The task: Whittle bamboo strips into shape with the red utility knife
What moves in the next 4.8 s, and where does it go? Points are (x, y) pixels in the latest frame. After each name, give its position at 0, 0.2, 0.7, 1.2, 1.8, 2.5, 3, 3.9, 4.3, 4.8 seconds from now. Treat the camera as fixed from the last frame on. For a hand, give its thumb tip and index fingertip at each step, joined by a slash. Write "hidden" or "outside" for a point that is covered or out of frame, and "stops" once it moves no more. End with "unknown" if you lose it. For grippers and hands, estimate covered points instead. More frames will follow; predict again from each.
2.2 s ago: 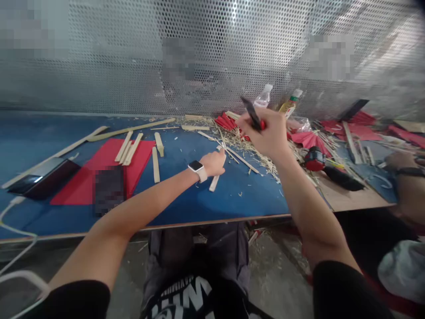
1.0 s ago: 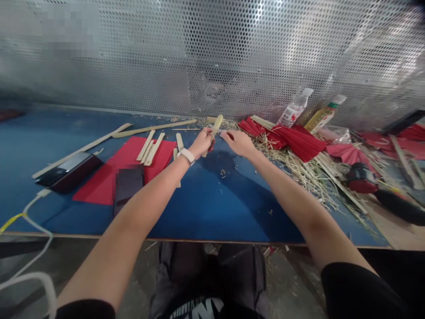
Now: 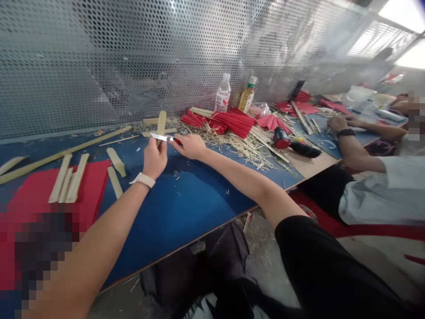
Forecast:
red utility knife: (173, 140) (173, 140) (177, 142) (177, 142) (178, 151) (181, 165) (172, 139) (178, 142) stops
short flat bamboo strip: (161, 129) (161, 129) (163, 132) (164, 132) (163, 140) (166, 152) (161, 130) (164, 131) (164, 131) (167, 132)
left hand: (166, 139)/(164, 138) (166, 139)/(164, 137) (170, 139)/(171, 141) (170, 140)/(169, 144) (170, 147)/(171, 149) (171, 163)/(177, 159) (165, 136)/(169, 139) (169, 141)/(173, 144) (171, 142)/(172, 150) (174, 144)/(173, 152)
right hand: (170, 141)/(175, 140) (170, 140)/(176, 141) (173, 143)/(181, 146) (173, 143)/(181, 146) (174, 153)/(183, 158) (178, 167)/(188, 171) (169, 139)/(179, 142) (174, 146)/(181, 145) (174, 145)/(181, 148) (169, 147)/(182, 154)

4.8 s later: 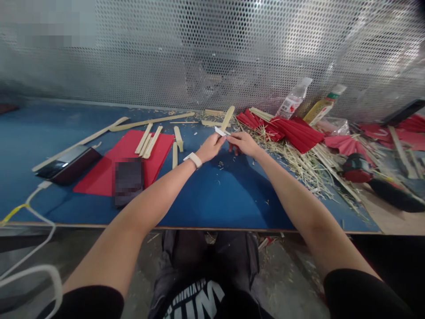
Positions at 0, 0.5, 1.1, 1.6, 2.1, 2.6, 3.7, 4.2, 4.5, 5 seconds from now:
red utility knife: (229, 136) (228, 136) (227, 135) (226, 135) (227, 133) (226, 130) (227, 128) (248, 115) (262, 106) (234, 129)
left hand: (229, 135)/(223, 142) (228, 138)/(224, 143) (226, 138)/(223, 141) (226, 136)/(221, 140) (225, 134)/(218, 141) (227, 132)/(219, 141) (229, 128)/(215, 143) (224, 126)/(216, 145) (222, 127)/(218, 144) (227, 129)/(228, 134)
right hand: (223, 136)/(230, 146) (224, 136)/(229, 145) (221, 134)/(227, 145) (221, 132)/(224, 143) (222, 129)/(224, 141) (223, 127)/(224, 140) (228, 124)/(224, 138) unknown

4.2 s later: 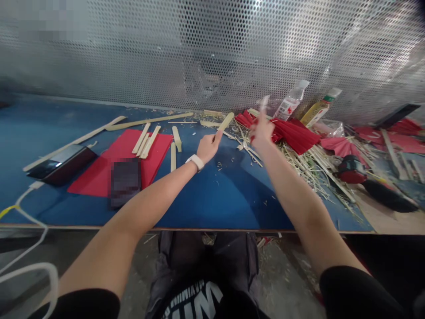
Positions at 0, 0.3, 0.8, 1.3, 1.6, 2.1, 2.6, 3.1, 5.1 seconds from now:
red utility knife: (247, 117) (261, 109) (233, 131) (230, 138) (230, 138) (230, 138) (230, 139) (229, 137) hidden
left hand: (223, 128)/(215, 146) (222, 128)/(217, 145) (226, 131)/(227, 136) (231, 141)/(223, 147) (231, 141)/(227, 146) (229, 142)/(225, 146) (228, 142)/(226, 145) (228, 141)/(226, 145) (226, 133)/(219, 145)

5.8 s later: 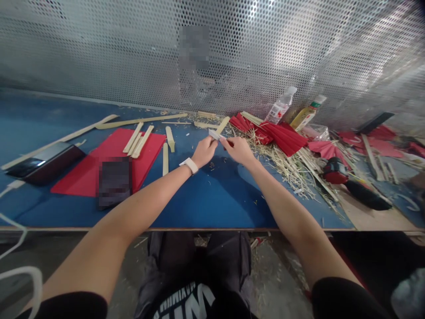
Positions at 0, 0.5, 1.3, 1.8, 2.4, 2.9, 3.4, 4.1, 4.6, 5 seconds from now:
red utility knife: (223, 139) (223, 139) (222, 137) (222, 135) (247, 122) (224, 139) (224, 140) (223, 140) (223, 140) (225, 135)
left hand: (216, 140)/(216, 145) (219, 142)/(217, 147) (220, 141)/(219, 144) (222, 138)/(216, 146) (217, 139)/(217, 147) (220, 141)/(222, 141) (223, 143)/(221, 149) (223, 145)/(224, 142) (223, 144)/(219, 147) (224, 140)/(217, 145)
right hand: (219, 138)/(227, 151) (217, 136)/(225, 152) (219, 132)/(225, 150) (222, 130)/(225, 148) (250, 117)/(245, 137) (220, 136)/(227, 149) (220, 140)/(223, 152) (219, 139)/(228, 151) (219, 137)/(228, 151) (221, 132)/(229, 147)

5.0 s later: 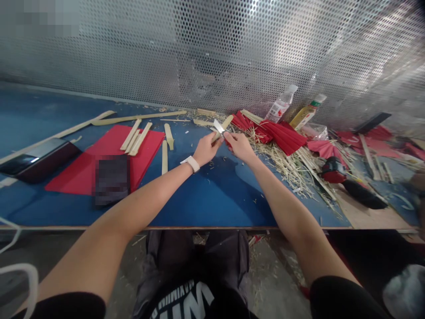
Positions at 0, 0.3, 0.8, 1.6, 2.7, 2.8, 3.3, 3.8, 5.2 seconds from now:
left hand: (223, 139)/(216, 144) (225, 138)/(219, 143) (224, 140)/(217, 146) (223, 137)/(216, 145) (225, 139)/(216, 146) (225, 139)/(216, 146) (223, 139)/(217, 144) (226, 135)/(215, 144) (229, 140)/(230, 135)

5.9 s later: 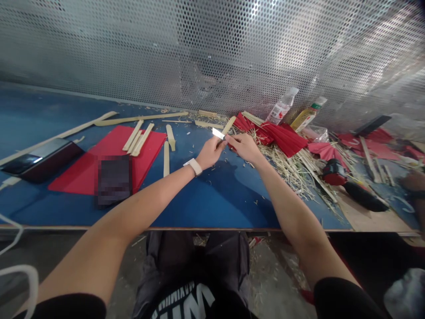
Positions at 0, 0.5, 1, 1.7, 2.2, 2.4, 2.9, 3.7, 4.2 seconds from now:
red utility knife: (226, 138) (226, 134) (243, 120) (227, 137) (226, 140) (225, 139) (226, 134) (243, 120) (239, 126)
left hand: (227, 141)/(227, 141) (227, 138)/(219, 144) (230, 140)/(225, 145) (228, 144)/(226, 145) (228, 142)/(228, 144) (229, 140)/(229, 142) (227, 139)/(225, 142) (235, 140)/(226, 145) (228, 132)/(230, 135)
right hand: (222, 132)/(234, 149) (224, 129)/(232, 147) (238, 117)/(234, 136) (224, 132)/(235, 148) (223, 135)/(234, 153) (223, 133)/(234, 150) (223, 130)/(232, 147) (243, 118)/(234, 137) (239, 121)/(239, 140)

